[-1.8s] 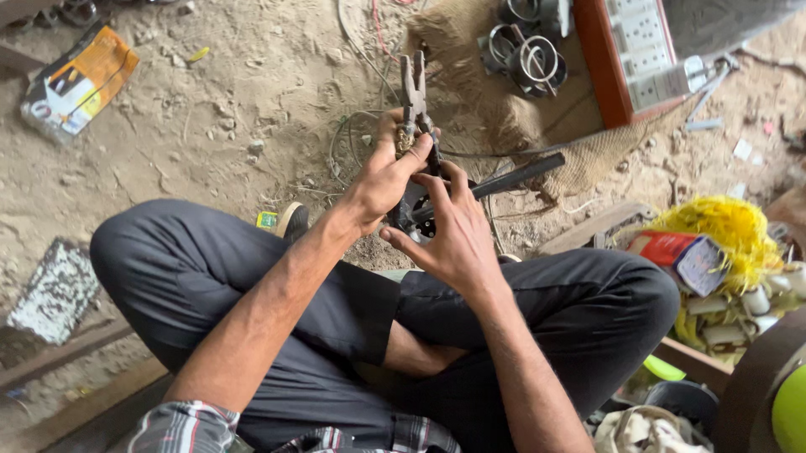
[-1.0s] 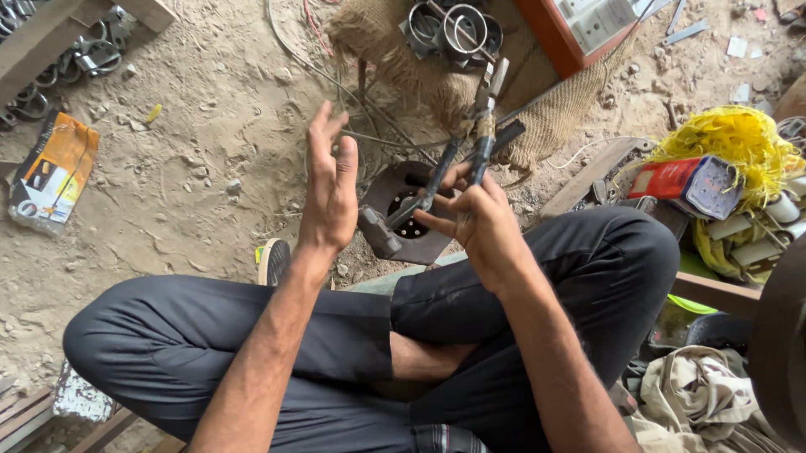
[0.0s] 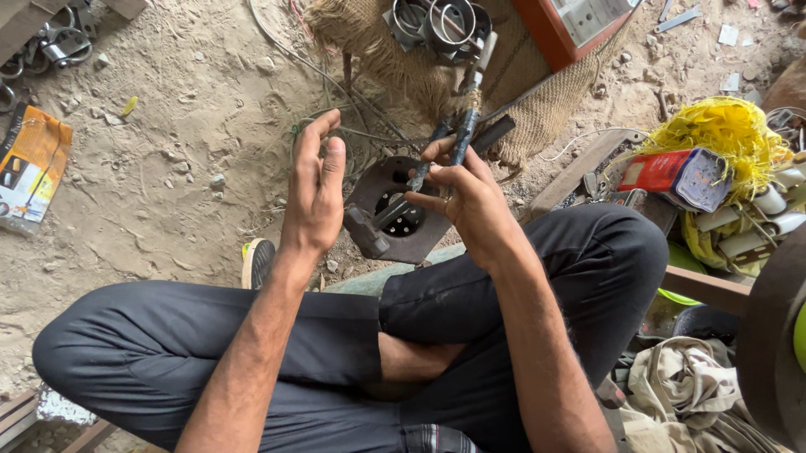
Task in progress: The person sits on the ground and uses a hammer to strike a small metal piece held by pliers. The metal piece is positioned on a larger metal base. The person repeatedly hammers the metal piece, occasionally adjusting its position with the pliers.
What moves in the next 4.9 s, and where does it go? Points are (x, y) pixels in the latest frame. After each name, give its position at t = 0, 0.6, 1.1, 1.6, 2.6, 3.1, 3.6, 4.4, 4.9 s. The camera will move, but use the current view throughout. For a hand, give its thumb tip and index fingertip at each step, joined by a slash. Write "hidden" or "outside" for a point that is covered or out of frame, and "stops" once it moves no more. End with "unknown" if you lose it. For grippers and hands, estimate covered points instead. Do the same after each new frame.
pliers with black taped handles: (469, 103) (469, 105) (490, 111) (331, 177) (274, 156) (316, 144) (315, 175) (326, 169) (306, 153)
hammer with black handle: (411, 201) (411, 201) (411, 201) (411, 201) (421, 219) (419, 210) (414, 147) (439, 168) (433, 172)
metal ring piece with square plate and pin: (455, 23) (455, 23) (473, 2) (297, 107) (302, 64) (362, 124) (361, 164) (373, 152) (358, 135)
left hand: (335, 136)/(336, 109) (363, 164)/(361, 139) (378, 167)/(388, 155) (355, 174)/(371, 188) (316, 170)/(301, 172) (313, 173)/(305, 173) (303, 199)/(295, 213) (330, 185)/(318, 197) (295, 180)/(287, 180)
right hand: (438, 171)/(432, 153) (442, 144)/(446, 151) (447, 179)/(463, 175) (391, 216)/(387, 203) (431, 233)/(424, 186) (412, 229)/(434, 198) (418, 155)/(420, 133) (428, 168)/(429, 156) (428, 176)/(433, 162)

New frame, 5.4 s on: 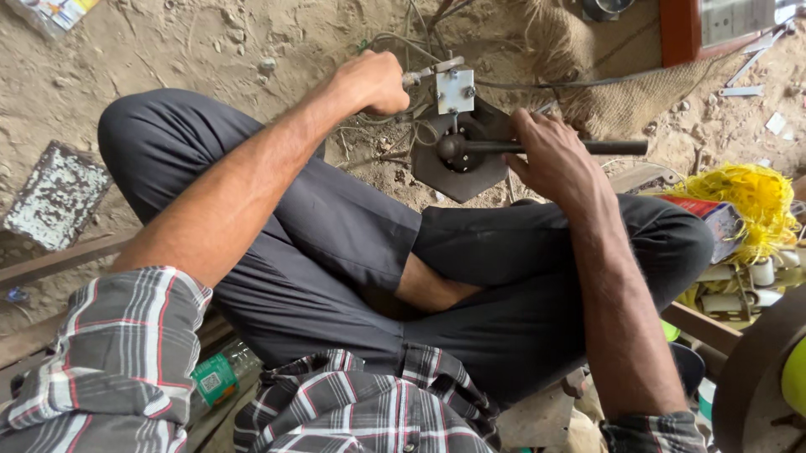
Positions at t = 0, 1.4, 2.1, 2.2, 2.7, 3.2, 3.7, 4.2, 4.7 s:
pliers with black taped handles: (413, 78) (411, 85) (408, 87) (408, 86) (410, 83) (409, 92) (407, 91) (411, 92) (438, 20)
hammer with black handle: (516, 147) (513, 145) (513, 145) (513, 145) (526, 156) (526, 120) (537, 119) (541, 127) (552, 141)
metal ring piece with square plate and pin: (455, 92) (450, 99) (449, 100) (449, 99) (452, 97) (446, 109) (445, 106) (447, 109) (493, 34)
left hand: (385, 98)/(380, 97) (381, 104)/(375, 100) (383, 107)/(371, 101) (381, 109)/(371, 105) (390, 106)/(377, 104) (384, 112)/(372, 110) (384, 111)/(372, 111) (379, 111)/(373, 110) (412, 20)/(401, 26)
right hand: (504, 156)/(518, 135) (486, 104)/(485, 95) (482, 81)/(484, 68) (500, 104)/(505, 88) (495, 174)/(523, 150) (500, 130)/(517, 109) (513, 123)/(532, 109) (517, 133)/(532, 117) (527, 153)/(544, 136)

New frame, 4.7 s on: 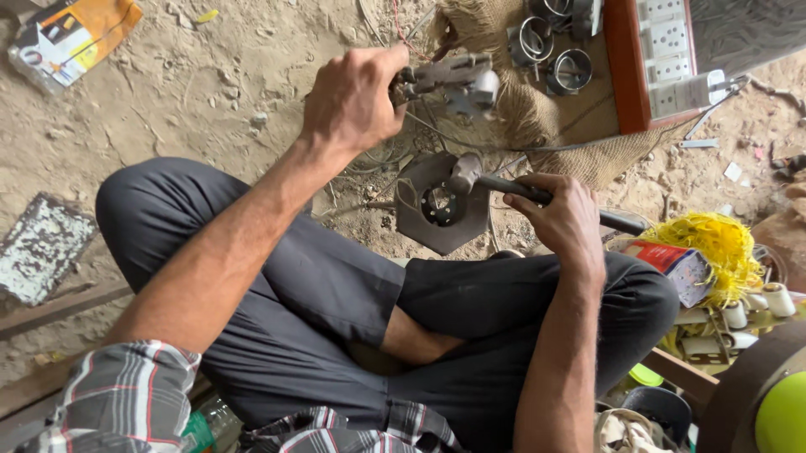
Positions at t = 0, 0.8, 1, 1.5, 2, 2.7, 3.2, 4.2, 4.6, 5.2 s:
pliers with black taped handles: (422, 78) (386, 78) (356, 14) (333, 12) (337, 16) (344, 213) (293, 175) (250, 135) (278, 164) (300, 201)
hammer with black handle: (529, 191) (530, 200) (533, 202) (529, 205) (530, 207) (528, 218) (526, 216) (533, 194) stops
metal ring piece with square plate and pin: (472, 92) (468, 85) (430, 1) outside outside (460, 234) (362, 264) (250, 258) (292, 295) (319, 323)
left hand: (397, 77)/(386, 82) (387, 29)/(370, 50) (362, 22)/(342, 38) (345, 11)/(332, 42) (349, 17)/(335, 37) (356, 100)/(335, 158) (369, 95)/(340, 124) (363, 150)/(304, 146) (384, 162)/(327, 157) (390, 187)/(340, 179)
right hand: (506, 199)/(522, 183) (504, 210)/(514, 193) (505, 211)/(515, 192) (504, 216)/(514, 196) (506, 219)/(519, 201) (523, 221)/(529, 208) (515, 226)/(527, 205) (519, 216)/(530, 198) (519, 213)/(530, 194) (519, 220)/(534, 201)

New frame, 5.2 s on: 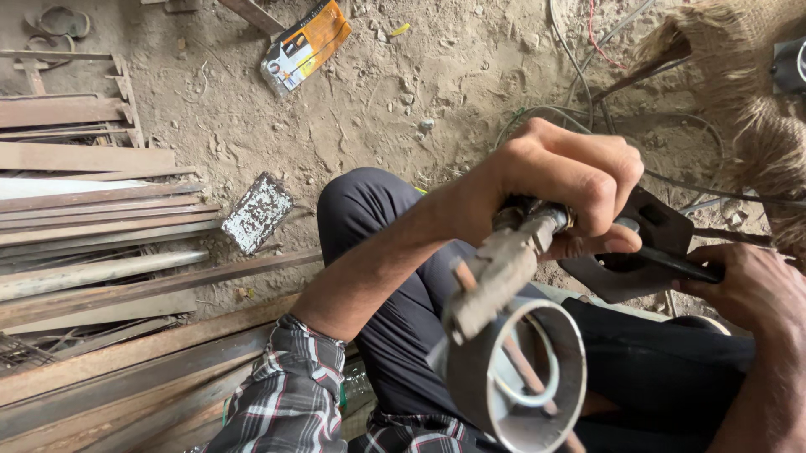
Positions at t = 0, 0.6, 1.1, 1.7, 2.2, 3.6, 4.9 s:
pliers with black taped handles: (516, 252) (545, 289) (541, 136) (542, 130) (559, 137) (563, 140) (564, 142)
hammer with black handle: (699, 269) (684, 290) (638, 276) (647, 278) (687, 293) stops
metal ring piece with square plate and pin: (516, 372) (596, 399) (589, 152) (573, 148) (588, 158) stops
left hand: (621, 263)/(563, 240) (639, 255)/(581, 236) (525, 156)/(524, 135) (519, 141)/(520, 125) (516, 150)/(513, 145) (523, 159)/(519, 151) (525, 159)/(520, 148)
right hand: (670, 290)/(693, 273) (652, 299)/(668, 282) (623, 288)/(642, 265) (640, 280)/(668, 260) (594, 246)/(611, 218) (578, 253)/(570, 222) (582, 268)/(592, 220)

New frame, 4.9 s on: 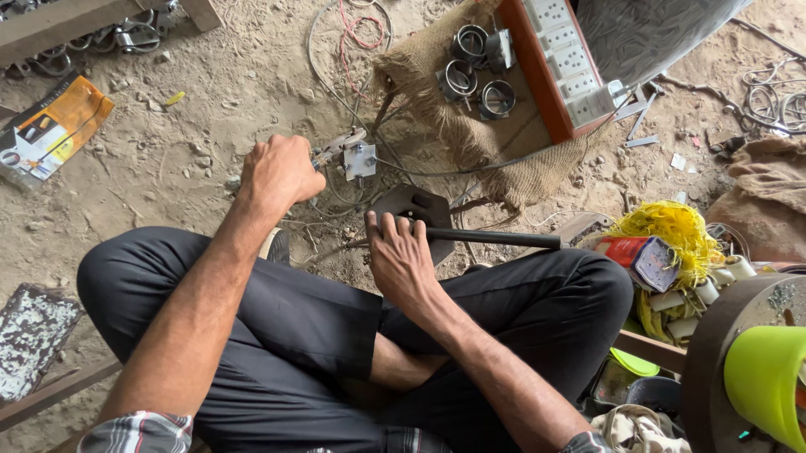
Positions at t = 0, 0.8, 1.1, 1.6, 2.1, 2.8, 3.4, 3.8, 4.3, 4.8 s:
pliers with black taped handles: (327, 152) (326, 153) (328, 152) (324, 154) (325, 154) (326, 167) (341, 186) (344, 187) (344, 189) (336, 174)
hammer with black handle: (466, 235) (466, 235) (466, 235) (466, 235) (466, 235) (449, 226) (468, 192) (435, 191) stops
metal ring piece with square plate and pin: (359, 160) (358, 163) (360, 161) (358, 164) (358, 164) (363, 177) (375, 198) (376, 198) (375, 201) (366, 187)
left hand: (299, 178)/(295, 170) (299, 180)/(294, 173) (297, 176)/(295, 171) (299, 175)/(297, 163) (297, 177)/(296, 165) (310, 187)/(301, 201) (326, 205)/(313, 211) (330, 205)/(318, 207) (332, 204)/(318, 202) (318, 193)/(312, 202)
right hand: (386, 251)/(375, 208) (388, 247)/(377, 208) (389, 245)/(382, 207) (382, 253)/(378, 200) (385, 250)/(382, 207) (422, 229)/(450, 215) (454, 169)/(465, 186) (421, 183)/(434, 193) (417, 187)/(433, 190) (439, 178)/(441, 193)

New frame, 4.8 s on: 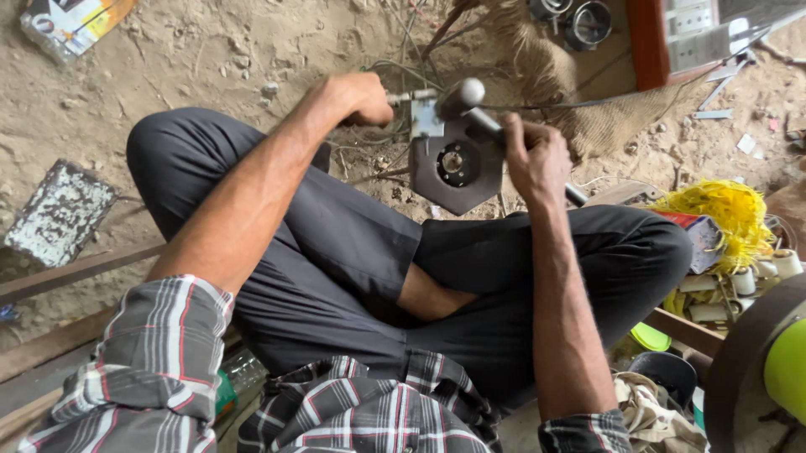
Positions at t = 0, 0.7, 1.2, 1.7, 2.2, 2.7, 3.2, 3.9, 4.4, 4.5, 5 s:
hammer with black handle: (506, 136) (525, 124) (515, 125) (517, 145) (511, 149) (505, 132) (509, 134) (496, 136) (495, 130) (506, 130) (505, 126)
left hand: (377, 115)/(368, 124) (376, 117)/(362, 117) (377, 120)/(363, 130) (396, 124)/(380, 125) (381, 120)/(365, 120) (372, 111)/(363, 112) (374, 116)/(368, 117) (376, 114)/(367, 115) (377, 118)/(365, 118) (373, 119)/(362, 116) (368, 115)/(357, 119)
right hand: (512, 116)/(508, 136) (542, 108)/(521, 137) (533, 120)/(525, 142) (527, 124)/(524, 155) (517, 130)/(520, 154) (520, 114)/(518, 141) (529, 117)/(524, 146) (506, 120)/(507, 148) (506, 113)/(511, 140) (517, 114)/(511, 146) (519, 109)/(513, 138)

